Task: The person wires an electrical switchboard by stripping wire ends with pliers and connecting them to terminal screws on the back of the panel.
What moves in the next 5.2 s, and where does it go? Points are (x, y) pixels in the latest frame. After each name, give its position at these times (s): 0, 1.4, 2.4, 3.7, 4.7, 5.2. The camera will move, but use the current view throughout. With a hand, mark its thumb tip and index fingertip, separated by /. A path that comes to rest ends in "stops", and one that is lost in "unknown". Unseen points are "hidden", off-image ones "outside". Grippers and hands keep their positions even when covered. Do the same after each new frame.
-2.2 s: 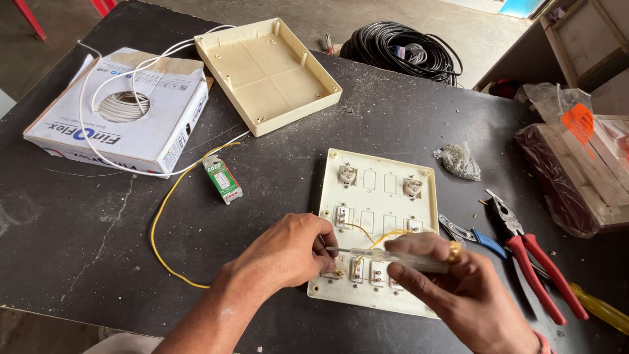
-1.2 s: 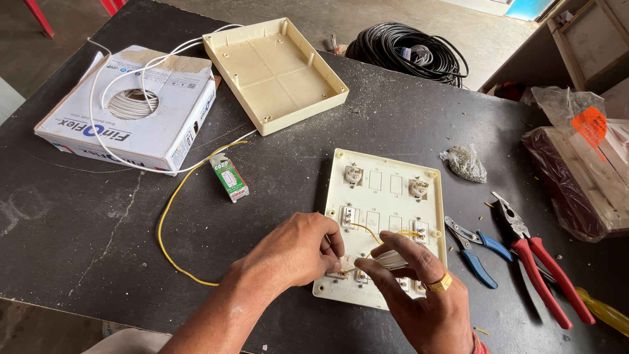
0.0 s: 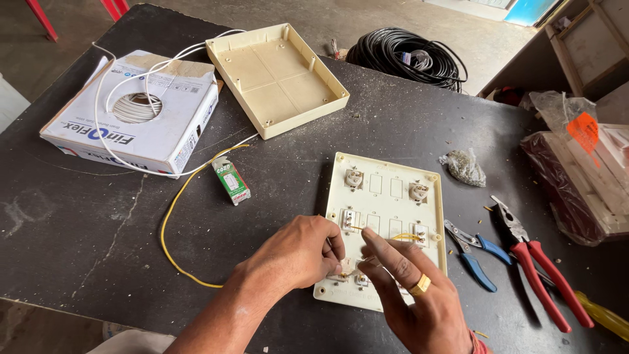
clear tester screwdriver: (374, 262) (482, 256) (461, 295) stops
long yellow wire: (163, 228) (163, 229) (306, 331) (296, 332) (435, 307) (436, 307)
left hand: (333, 269)/(335, 261) (316, 282)/(312, 254) (395, 284)/(382, 249) (363, 255)/(366, 240) (373, 270)/(367, 266) (375, 269)/(368, 264)
right hand: (364, 277)/(368, 233) (457, 237)/(457, 214) (393, 271)/(392, 262) (394, 281)/(393, 270) (465, 267)/(482, 224) (485, 256)/(519, 233)

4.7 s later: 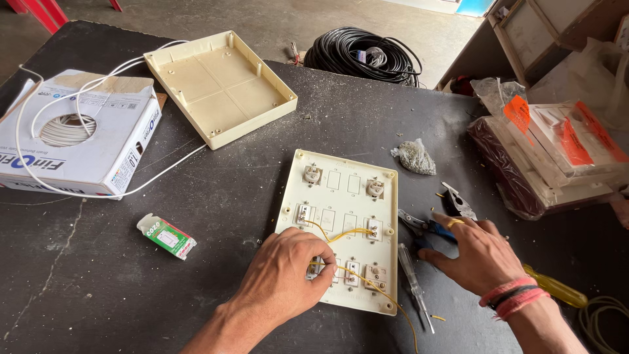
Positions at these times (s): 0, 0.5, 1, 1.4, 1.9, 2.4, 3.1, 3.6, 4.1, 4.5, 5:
long yellow wire: (391, 298) (392, 298) (396, 297) (399, 298) (398, 298) (403, 301) (405, 298) (412, 293) hidden hidden hidden
red-handled pliers: (460, 208) (471, 232) (487, 254) (376, 318) (374, 316) (368, 305) (362, 298) (375, 287) (504, 234) (478, 225) (478, 225)
blue-handled wire stripper: (425, 230) (425, 230) (425, 230) (425, 230) (425, 230) (425, 230) (425, 230) (425, 230) (425, 230) (422, 235) (412, 246)
left hand: (331, 270)/(325, 266) (332, 268)/(325, 264) (335, 266)/(327, 264) (334, 265)/(327, 262) (334, 268)/(326, 263) (336, 269)/(328, 265) (339, 271)/(330, 266) (337, 267)/(328, 262) (336, 267)/(330, 265) (332, 262)/(328, 260) (326, 254)/(324, 255)
right hand: (422, 255)/(436, 212) (440, 243)/(471, 216) (472, 250)/(472, 270) (379, 327)/(389, 322) (373, 325)/(386, 321) (360, 330)/(362, 309) (350, 317)/(365, 313) (369, 304)/(372, 310) (485, 237)/(510, 250) (414, 251)/(435, 224) (419, 242)/(404, 244)

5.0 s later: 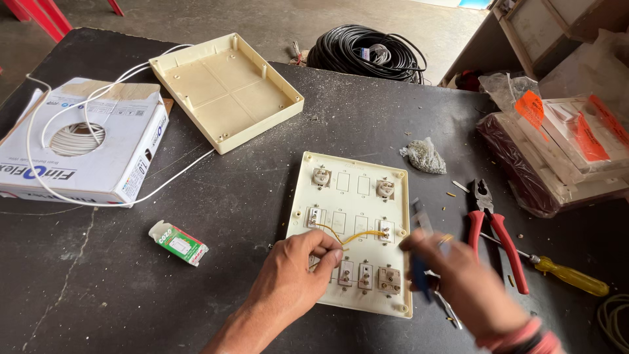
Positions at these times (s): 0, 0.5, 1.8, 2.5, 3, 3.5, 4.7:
blue-handled wire stripper: (425, 246) (360, 269) (361, 263) (442, 230) (441, 252) stops
left hand: (337, 255)/(335, 256) (334, 248)/(333, 249) (340, 252)/(335, 253) (340, 257)/(335, 256) (344, 271)/(340, 267) stops
right hand: (430, 241)/(415, 243) (364, 291)/(373, 264) (359, 273)/(373, 265) (435, 230)/(450, 245) (370, 278)/(363, 250) (365, 262)/(360, 279) (362, 275)/(359, 266)

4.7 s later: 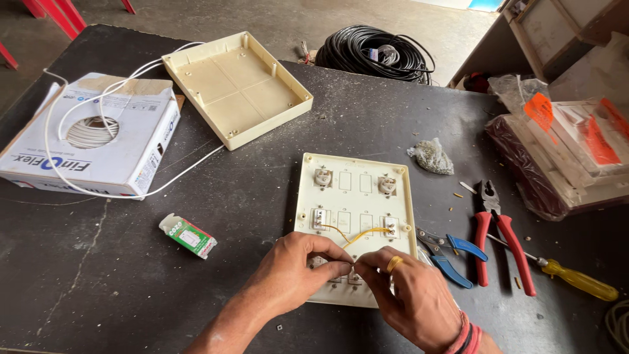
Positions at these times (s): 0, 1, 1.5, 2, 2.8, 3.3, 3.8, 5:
right hand: (365, 272)/(362, 263) (365, 277)/(358, 263) (352, 270)/(359, 271) (366, 274)/(361, 261) (363, 280)/(356, 266) (358, 279)/(359, 266) (362, 274)/(356, 263) (367, 276)/(363, 268)

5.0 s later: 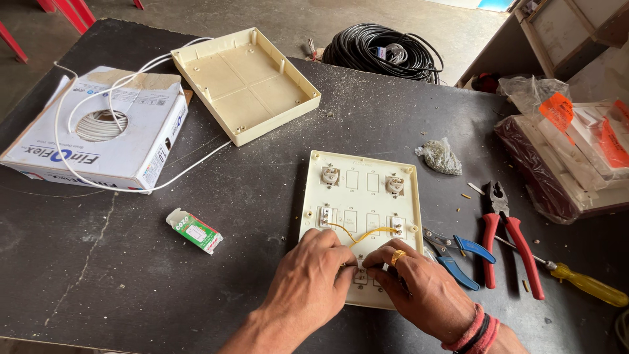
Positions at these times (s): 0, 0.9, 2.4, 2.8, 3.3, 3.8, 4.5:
right hand: (375, 275)/(370, 267) (369, 276)/(366, 262) (372, 277)/(367, 268) (375, 278)/(365, 267) (373, 275)/(367, 262) (372, 275)/(366, 262) (369, 263)/(377, 275)

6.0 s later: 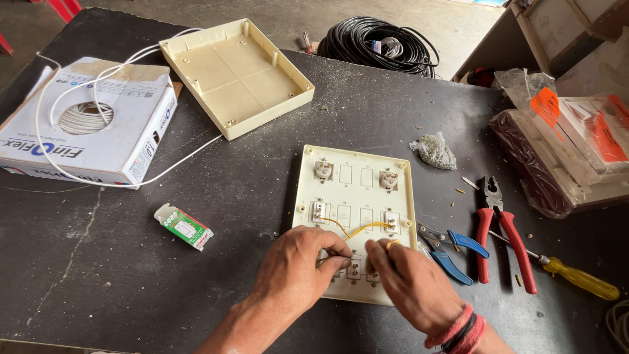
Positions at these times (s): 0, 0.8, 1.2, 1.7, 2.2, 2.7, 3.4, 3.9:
yellow-handled screwdriver: (576, 277) (576, 277) (576, 277) (576, 277) (576, 277) (576, 277) (576, 277) (550, 262)
left hand: (349, 264)/(344, 259) (339, 265)/(338, 260) (333, 268)/(334, 263) (333, 268)/(334, 270) (337, 269)/(336, 268) (339, 266)/(336, 265) (338, 271)/(340, 264) (341, 273)/(340, 266)
right hand: (372, 253)/(380, 276) (373, 261)/(365, 251) (368, 267)/(361, 256) (367, 270)/(359, 257) (364, 269)/(359, 259) (366, 271)/(358, 259) (402, 245)/(393, 230) (539, 263)/(547, 244)

